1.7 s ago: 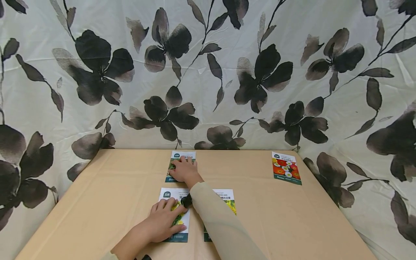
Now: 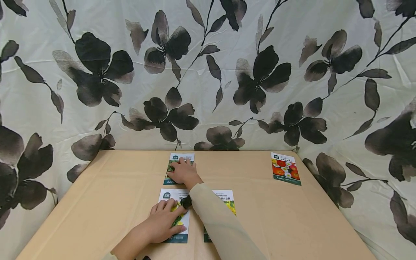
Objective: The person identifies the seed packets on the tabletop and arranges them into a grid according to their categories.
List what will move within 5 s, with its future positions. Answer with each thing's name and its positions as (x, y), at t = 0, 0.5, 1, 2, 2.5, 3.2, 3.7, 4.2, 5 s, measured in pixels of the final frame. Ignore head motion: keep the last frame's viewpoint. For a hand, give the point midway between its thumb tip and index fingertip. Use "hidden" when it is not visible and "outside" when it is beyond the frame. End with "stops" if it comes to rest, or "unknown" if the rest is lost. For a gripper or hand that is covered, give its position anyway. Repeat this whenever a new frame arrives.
right hand: (166, 169) (166, 169) (166, 169) (166, 169) (166, 170) (166, 170) (169, 168) (174, 165) (194, 162)

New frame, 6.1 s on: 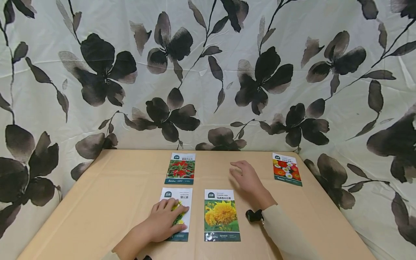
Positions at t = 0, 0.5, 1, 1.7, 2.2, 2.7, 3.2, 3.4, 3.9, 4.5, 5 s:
right hand: (229, 167) (250, 166) (265, 167) (275, 165) (278, 165) (277, 166) (276, 167) (275, 167) stops

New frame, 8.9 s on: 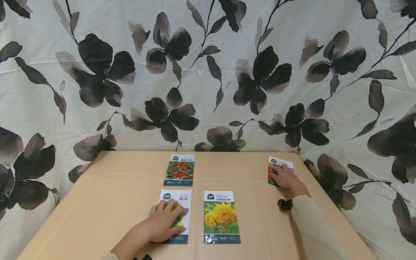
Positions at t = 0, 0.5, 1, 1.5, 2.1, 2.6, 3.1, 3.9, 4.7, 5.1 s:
red and orange flower seed packet: (281, 173) (281, 173) (278, 173) (276, 174) (274, 174) (272, 175) (269, 174) (268, 175) (265, 175) (261, 174)
right hand: (271, 172) (270, 172) (268, 173) (265, 174) (262, 174) (260, 174) (258, 174) (257, 174) (253, 175) (249, 175)

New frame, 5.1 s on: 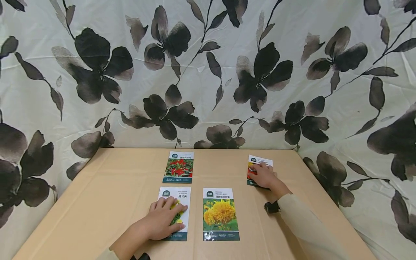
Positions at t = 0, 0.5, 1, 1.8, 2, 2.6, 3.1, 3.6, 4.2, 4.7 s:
red and orange flower seed packet: (261, 172) (257, 171) (253, 170) (250, 170) (249, 170) (249, 170) (249, 170) (247, 170) (245, 170) (241, 170)
right hand: (249, 172) (245, 171) (241, 171) (237, 170) stops

